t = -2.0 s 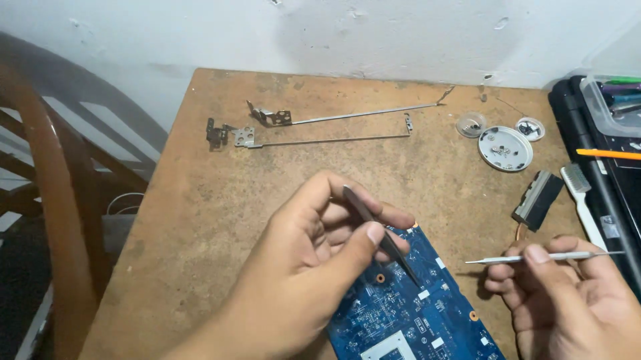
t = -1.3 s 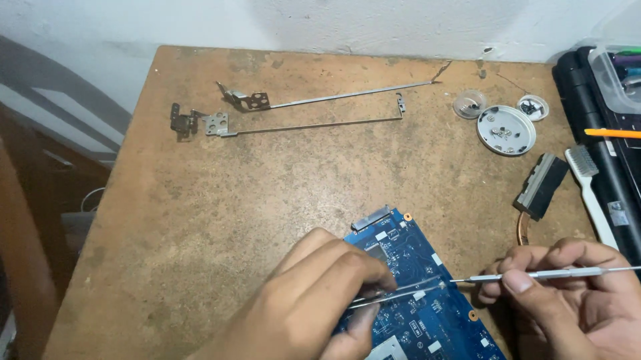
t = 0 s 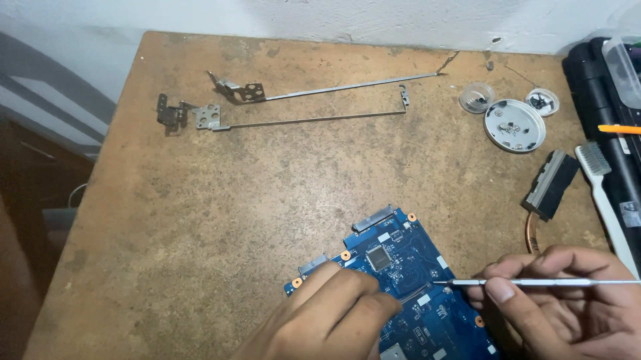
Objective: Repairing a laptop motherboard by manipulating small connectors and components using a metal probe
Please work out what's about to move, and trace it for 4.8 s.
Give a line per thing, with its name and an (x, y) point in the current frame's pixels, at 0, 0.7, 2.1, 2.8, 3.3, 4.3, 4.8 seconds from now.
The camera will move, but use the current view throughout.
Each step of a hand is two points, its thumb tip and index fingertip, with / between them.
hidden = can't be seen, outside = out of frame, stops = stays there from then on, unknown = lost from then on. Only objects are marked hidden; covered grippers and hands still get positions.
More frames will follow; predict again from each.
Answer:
thin silver metal probe: (541, 282) (540, 284) (555, 294) (571, 315) (603, 286) (548, 312) (544, 311)
right hand: (500, 282)/(539, 270) (498, 283)/(529, 273) (575, 271)/(550, 245) (549, 296)/(513, 256) (515, 268)/(489, 259) (469, 283)/(457, 279) (461, 284)/(450, 284)

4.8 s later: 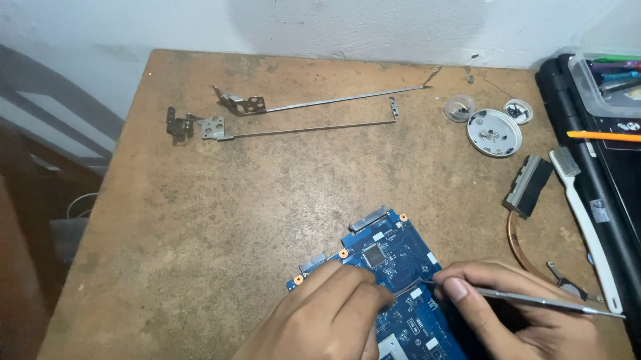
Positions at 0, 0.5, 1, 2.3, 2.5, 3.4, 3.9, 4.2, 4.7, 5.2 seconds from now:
metal tweezers: (398, 293) (341, 252) (339, 251) (332, 247) (333, 247) (334, 248) (332, 252) stops
thin silver metal probe: (523, 298) (536, 258) (486, 230) (473, 236) (476, 237) (469, 242) (473, 235) (462, 233) stops
left hand: (351, 303)/(384, 294) (340, 261)/(349, 242) (336, 265)/(346, 242) (331, 253)/(346, 235) (330, 250)/(345, 236) (329, 253)/(346, 238) (334, 261)/(350, 243) (340, 261)/(352, 248) stops
right hand: (449, 277)/(439, 278) (466, 252)/(460, 243) (428, 226)/(423, 220) (426, 222)/(420, 217) (426, 224)/(418, 219) (422, 229)/(412, 223) (418, 223)/(411, 215) (415, 228)/(403, 226) (419, 224)/(408, 220) (420, 224)/(406, 224)

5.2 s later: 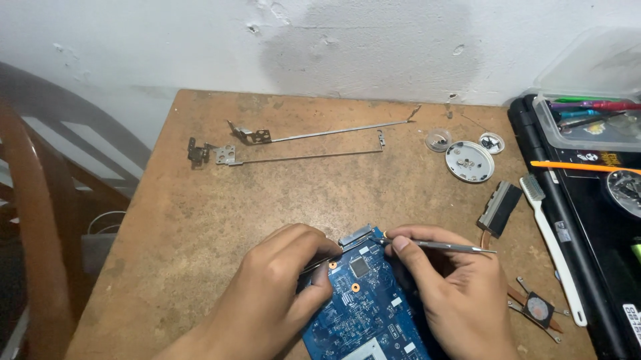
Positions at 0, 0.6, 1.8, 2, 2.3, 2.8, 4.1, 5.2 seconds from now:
metal tweezers: (319, 263) (319, 263) (319, 262) (320, 263) (320, 262) (319, 299) (311, 252) (320, 268)
thin silver metal probe: (438, 245) (437, 246) (442, 244) (443, 245) (448, 244) (477, 254) (451, 292) (456, 292)
left hand: (327, 268)/(337, 256) (327, 268)/(337, 259) (325, 269)/(334, 257) (324, 268)/(334, 258) (325, 269)/(335, 257) (311, 304)/(335, 264) (304, 257)/(319, 251) (316, 287)/(316, 270)
right hand: (398, 238)/(388, 239) (400, 237)/(390, 237) (401, 235)/(391, 234) (402, 235)/(392, 235) (408, 235)/(397, 236) (441, 244)/(431, 241) (414, 290)/(408, 284) (416, 284)/(410, 284)

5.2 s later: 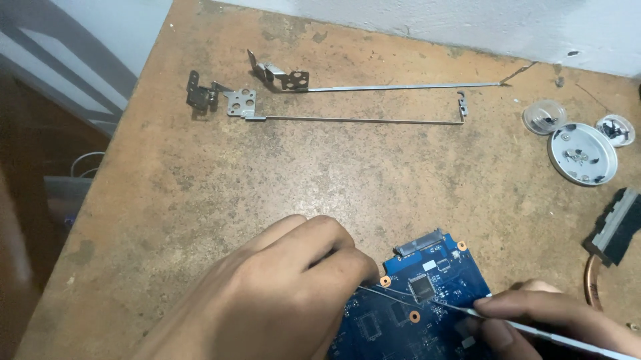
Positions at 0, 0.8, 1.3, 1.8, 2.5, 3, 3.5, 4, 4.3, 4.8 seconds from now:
metal tweezers: (369, 289) (365, 292) (355, 295) (352, 291) (365, 307) (370, 313) (379, 313) (378, 316) (369, 306) (369, 298)
thin silver metal probe: (546, 336) (544, 334) (541, 338) (541, 330) (543, 327) (536, 326) (536, 329) (532, 329) (536, 327) (542, 326)
left hand: (363, 317)/(363, 290) (345, 323)/(348, 295) (316, 304)/(345, 282) (327, 327)/(325, 308) (361, 329)/(337, 306) (348, 273)/(307, 306) (351, 268)/(311, 302) (355, 270)/(313, 303) (339, 315)/(311, 313) (340, 303)/(318, 307)
right hand: (483, 311)/(474, 309) (480, 316)/(469, 309) (476, 315)/(461, 310) (486, 313)/(468, 311) (505, 321)/(490, 299) (499, 323)/(490, 300) (494, 317)/(484, 298) (490, 316)/(480, 299) (494, 320)/(482, 297) (502, 319)/(488, 300)

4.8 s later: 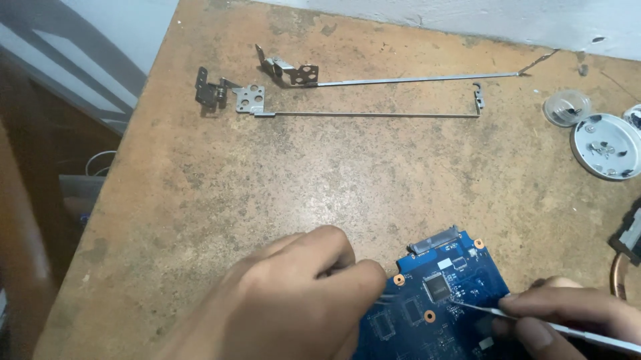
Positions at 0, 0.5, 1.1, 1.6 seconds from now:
metal tweezers: (382, 299) (379, 302) (377, 309) (357, 217)
thin silver metal probe: (564, 329) (560, 333) (558, 335) (583, 307)
left hand: (352, 304)/(330, 308) (350, 308)/(336, 313) (366, 302)/(345, 316) (340, 214)/(344, 215)
right hand: (520, 321)/(506, 301) (512, 322)/(497, 306) (508, 323)/(493, 306) (559, 294)/(526, 282)

